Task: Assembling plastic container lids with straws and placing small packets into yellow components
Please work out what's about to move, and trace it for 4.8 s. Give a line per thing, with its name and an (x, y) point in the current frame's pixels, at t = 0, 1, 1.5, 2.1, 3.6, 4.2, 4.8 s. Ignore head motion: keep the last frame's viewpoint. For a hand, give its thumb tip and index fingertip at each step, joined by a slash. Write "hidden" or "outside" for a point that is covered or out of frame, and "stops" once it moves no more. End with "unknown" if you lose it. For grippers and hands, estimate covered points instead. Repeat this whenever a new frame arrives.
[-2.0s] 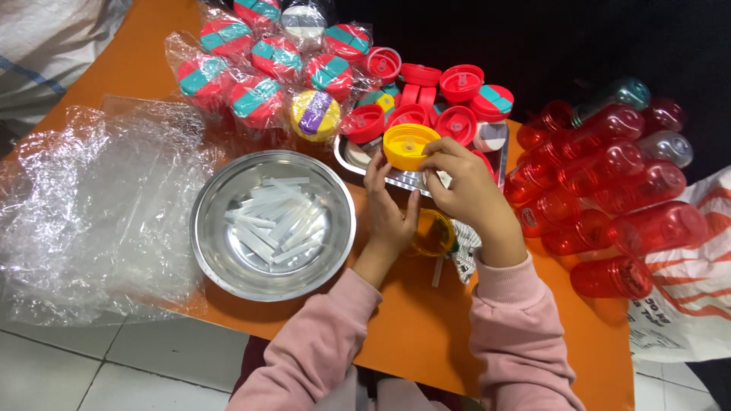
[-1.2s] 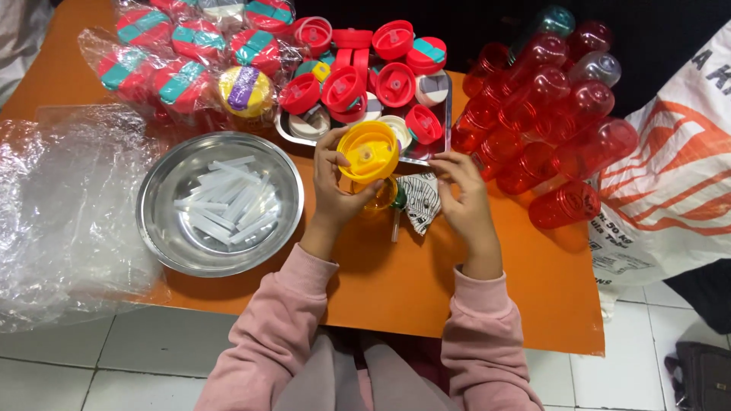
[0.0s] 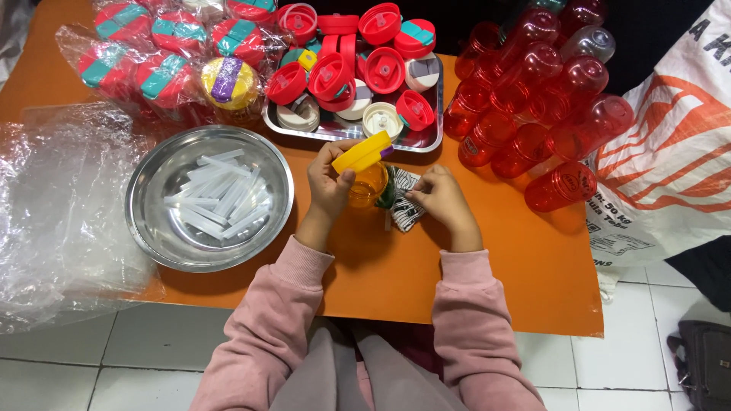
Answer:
yellow plastic lid with purple tab: (363, 153) (365, 156) (373, 154) (366, 157) (361, 167) stops
black, white and green patterned cloth: (403, 198) (428, 204) (432, 178) (399, 168) (397, 174) (393, 175) (397, 167)
left hand: (353, 169)/(343, 169) (354, 171)/(347, 167) (374, 178)/(353, 173) (385, 185)/(343, 134) (378, 189)/(358, 129) (373, 189)/(353, 129) (378, 195)/(363, 133)
right hand: (411, 197)/(417, 192) (424, 179)/(420, 183) (432, 165)/(454, 149) (387, 178)/(379, 156) (381, 171)/(380, 164) (382, 174)/(375, 167) (384, 155)/(381, 148)

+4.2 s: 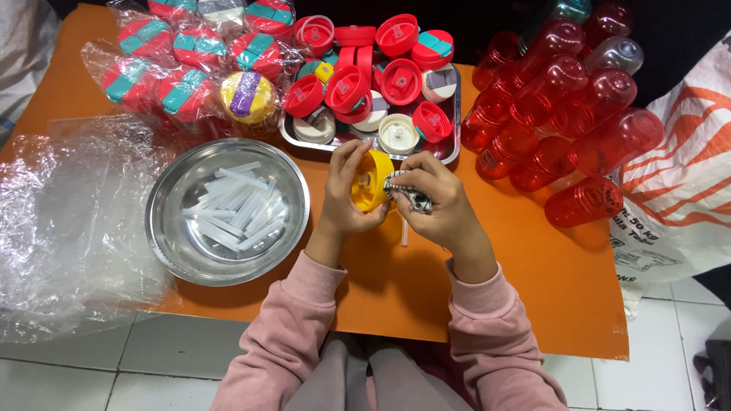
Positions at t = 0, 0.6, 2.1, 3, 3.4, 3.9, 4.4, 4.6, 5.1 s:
yellow plastic lid with purple tab: (371, 182) (374, 186) (383, 199) (375, 180) (390, 198) (372, 174) (382, 189) (383, 189) (385, 200)
left hand: (387, 204)/(368, 143) (393, 210)/(378, 148) (409, 223)/(384, 185) (398, 209)/(357, 140) (409, 213)/(396, 164) (399, 206)/(351, 135) (404, 207)/(382, 152) (401, 209)/(383, 147) (411, 213)/(393, 162)
right hand: (397, 190)/(391, 183) (400, 171)/(397, 163) (393, 187)/(392, 182) (393, 204)/(389, 202) (401, 181)/(397, 175) (388, 207)/(384, 205) (389, 185)/(385, 179) (393, 187)/(386, 183) (392, 185)/(390, 176)

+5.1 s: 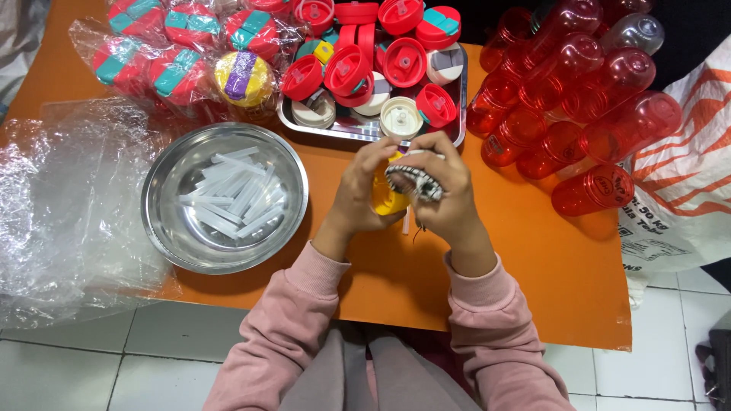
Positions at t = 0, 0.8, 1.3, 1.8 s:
left hand: (414, 202)/(396, 149) (409, 192)/(394, 157) (399, 182)/(395, 152) (403, 196)/(393, 140)

